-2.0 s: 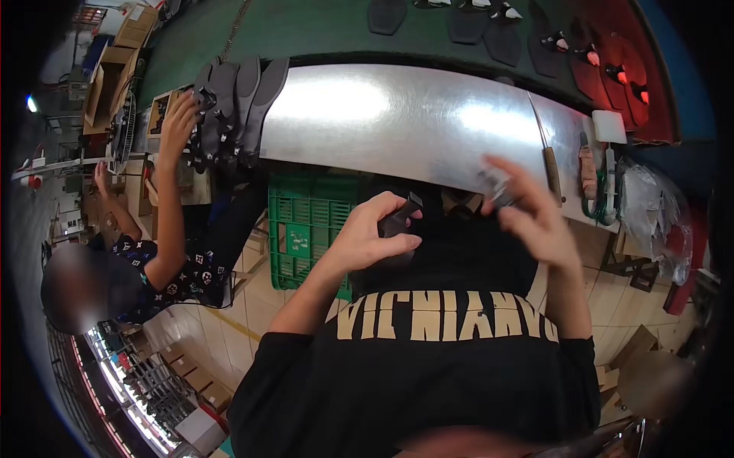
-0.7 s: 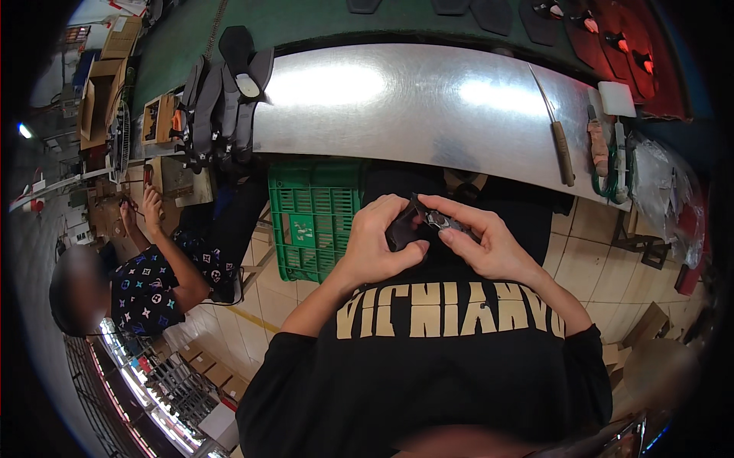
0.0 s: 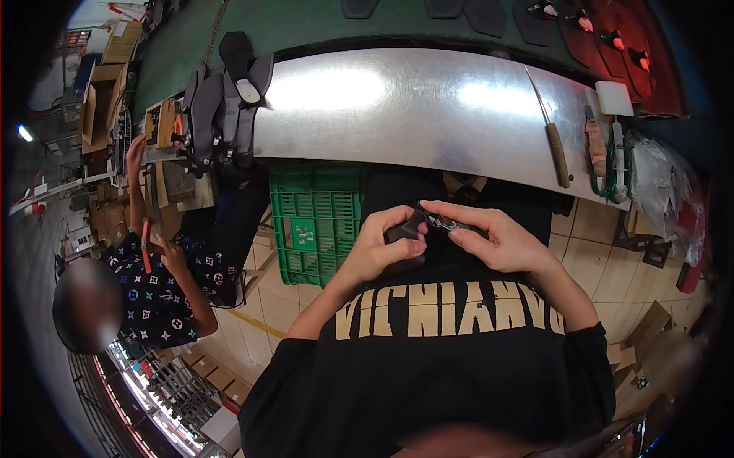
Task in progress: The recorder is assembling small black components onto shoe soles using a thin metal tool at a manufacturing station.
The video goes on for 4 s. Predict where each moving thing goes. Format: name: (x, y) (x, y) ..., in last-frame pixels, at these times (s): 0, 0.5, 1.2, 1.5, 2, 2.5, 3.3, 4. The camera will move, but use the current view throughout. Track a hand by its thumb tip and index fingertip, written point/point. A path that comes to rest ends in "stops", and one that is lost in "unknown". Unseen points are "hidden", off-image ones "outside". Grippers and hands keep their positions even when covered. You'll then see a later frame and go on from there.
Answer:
black heeled shoe sole: (404, 232) (389, 220) (399, 220) (411, 221) (432, 228) (382, 218) (382, 217) (391, 218)
silver utility knife: (447, 224) (587, 128) (578, 151) stops
thin metal tool with wooden handle: (550, 126) (550, 126) (550, 126) (550, 126) (550, 126) (538, 100) (469, 115) (425, 140)
left hand: (419, 247)/(421, 232) (401, 225)/(404, 217) (418, 235)/(416, 222) (437, 238)/(420, 224) (443, 242)/(421, 218) (400, 198)/(406, 190) (395, 181)/(405, 180) (407, 181)/(409, 186)
right hand: (456, 238)/(429, 209) (585, 133)/(588, 101) (507, 164)/(503, 153) (443, 205)/(443, 199) (455, 216)/(454, 212) (531, 122)/(534, 98) (496, 92)/(478, 89) (421, 101)/(405, 161)

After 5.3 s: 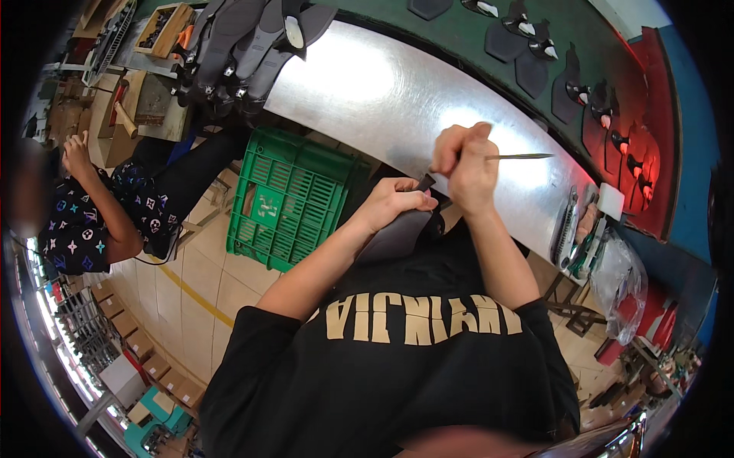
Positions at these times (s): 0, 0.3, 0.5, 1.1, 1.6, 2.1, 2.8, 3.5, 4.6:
black heeled shoe sole: (399, 231) (399, 228) (416, 245) (424, 257) (434, 263) (355, 244) (208, 53) hidden hidden
thin metal tool with wooden handle: (491, 158) (537, 166) (541, 188) (539, 194) stops
black shoe sole: (430, 7) (430, 7) (430, 7) (430, 7) (430, 7) (430, 7) (430, 7) outside (464, 178)
shiny heel piece with white wrap: (482, 7) (482, 7) (482, 7) (482, 7) (482, 7) (482, 7) (482, 7) outside (451, 155)
left hand: (426, 202)/(428, 204) (428, 201)/(427, 205) (440, 237)/(444, 225) (451, 256)/(452, 239) (453, 280)/(441, 261) (380, 197)/(389, 205) (201, 64)/(188, 72) outside (446, 174)/(448, 147)
right hand: (484, 129)/(448, 173) (533, 163)/(533, 151) (541, 196)/(544, 179) (467, 228)/(470, 223) (475, 230)/(478, 228) (506, 193)/(513, 198) (486, 177)/(492, 181) (479, 175)/(481, 177) (535, 119)/(499, 84)

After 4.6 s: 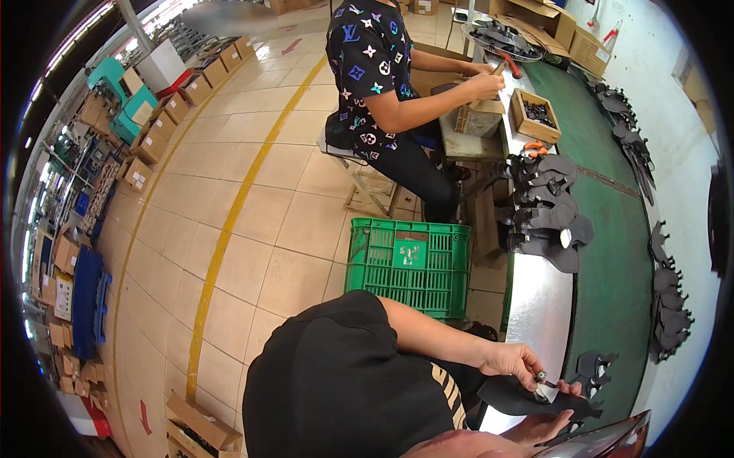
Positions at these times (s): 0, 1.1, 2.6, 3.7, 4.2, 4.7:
black shoe sole: (530, 400) hidden (491, 413) (481, 412) stops
shiny heel piece with white wrap: (544, 387) (527, 369) (509, 390) (499, 399) stops
left hand: (531, 390)/(542, 383) (523, 372)/(535, 365) (503, 392)/(521, 389) (487, 389)/(509, 396) stops
right hand: (573, 411)/(578, 388) (516, 421)/(537, 418) (493, 423)/(518, 416) (486, 425)/(511, 420) (485, 426)/(510, 421) (487, 425)/(493, 422)

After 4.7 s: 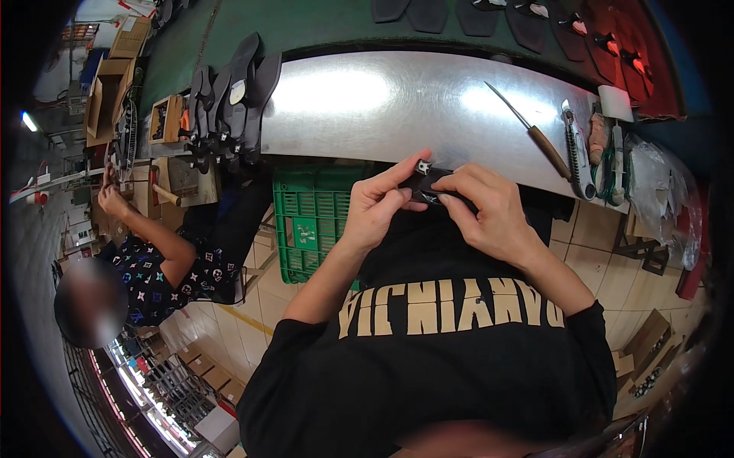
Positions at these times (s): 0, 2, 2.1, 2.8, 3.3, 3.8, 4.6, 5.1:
thin metal tool with wooden handle: (530, 128) (530, 128) (530, 128) (530, 128) (530, 128) (455, 182) (428, 198) (422, 188)
black shoe sole: (450, 190) (457, 199) (457, 199) (463, 201) (442, 141) (416, 105) (455, 142) (454, 134)
shiny heel piece with white wrap: (422, 179) (421, 195) (420, 195) (420, 206) (362, 183) (382, 181) (398, 188) (384, 185)
left hand: (405, 194)/(421, 155) (410, 176)/(425, 157) (411, 177)/(428, 161) (427, 190)/(433, 181) (362, 159)/(371, 146) (375, 154)/(394, 150) (356, 155)/(404, 159) (323, 154)/(390, 154)
right hand: (450, 198)/(447, 189) (451, 202)/(455, 187) (452, 203)/(458, 189) (451, 198)/(461, 187) (511, 132)/(514, 113) (469, 183)/(458, 157) (434, 203)/(423, 171) (436, 194)/(427, 188)

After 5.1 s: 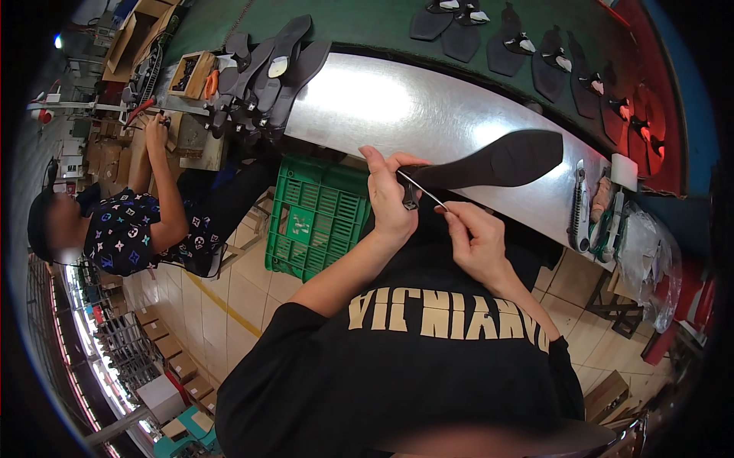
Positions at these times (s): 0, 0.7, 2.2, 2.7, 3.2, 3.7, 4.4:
thin metal tool with wooden handle: (443, 207) (426, 225) (537, 162) (552, 166) (559, 176) stops
black shoe sole: (484, 166) (404, 95) (311, 116) (321, 115) (330, 114) (340, 112) (340, 112)
shiny heel piece with white wrap: (409, 196) (418, 184) hidden hidden hidden (363, 65) (363, 65)
black shoe sole: (432, 19) (432, 19) (432, 19) (424, 19) outside (521, 177) (472, 199)
shiny heel piece with white wrap: (444, 6) (444, 6) (444, 6) (432, 7) outside (455, 159) (440, 170)
left hand: (361, 151)/(421, 169) (397, 137)/(416, 153) (315, 94)/(331, 90) (429, 6)/outside outside (442, 166)/(456, 143) (431, 184)/(440, 156)
right hand: (453, 216)/(446, 209) (432, 227)/(434, 227) (543, 171)/(544, 154) (552, 178)/(562, 152) (564, 179)/(571, 153) (525, 184)/(536, 167) (471, 219)/(479, 182)

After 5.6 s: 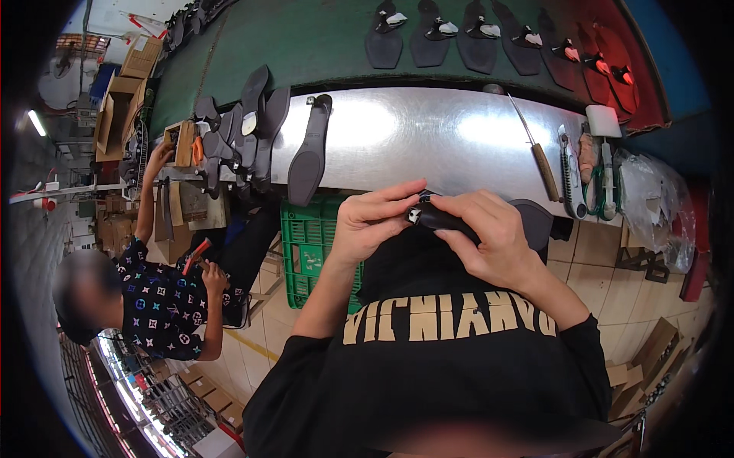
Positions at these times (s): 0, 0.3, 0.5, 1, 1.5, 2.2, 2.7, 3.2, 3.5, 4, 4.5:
thin metal tool with wooden handle: (536, 145) (536, 145) (536, 145) (536, 145) (536, 145) (536, 145) (536, 145) (536, 145) (536, 145) (536, 145) (440, 213)
black shoe sole: (470, 220) (472, 226) (461, 224) (469, 227) (459, 238) (457, 231) (465, 235) (459, 239) (455, 252) (431, 162) (406, 144)
shiny heel piece with white wrap: (420, 210) (424, 219) (426, 212) (430, 212) (427, 212) (413, 224) (423, 232) (418, 234) (416, 243) (357, 207) (383, 207)
left hand: (404, 224)/(416, 199) (407, 227)/(423, 205) (410, 223)/(425, 195) (414, 219)/(427, 188) (418, 217)/(429, 189) (408, 213)/(426, 198) (424, 223)/(438, 218) (421, 223)/(430, 222) (421, 232)/(429, 233) (365, 188)/(376, 175) (382, 178)/(397, 179)
right hand: (448, 232)/(442, 202) (445, 235)/(439, 206) (445, 231)/(441, 204) (444, 233)/(441, 224) (441, 243)/(443, 228) (447, 229)/(455, 219) (446, 232)/(455, 227) (443, 231)/(447, 225) (443, 242)/(449, 239) (515, 146)/(519, 126) (446, 212)/(433, 186)

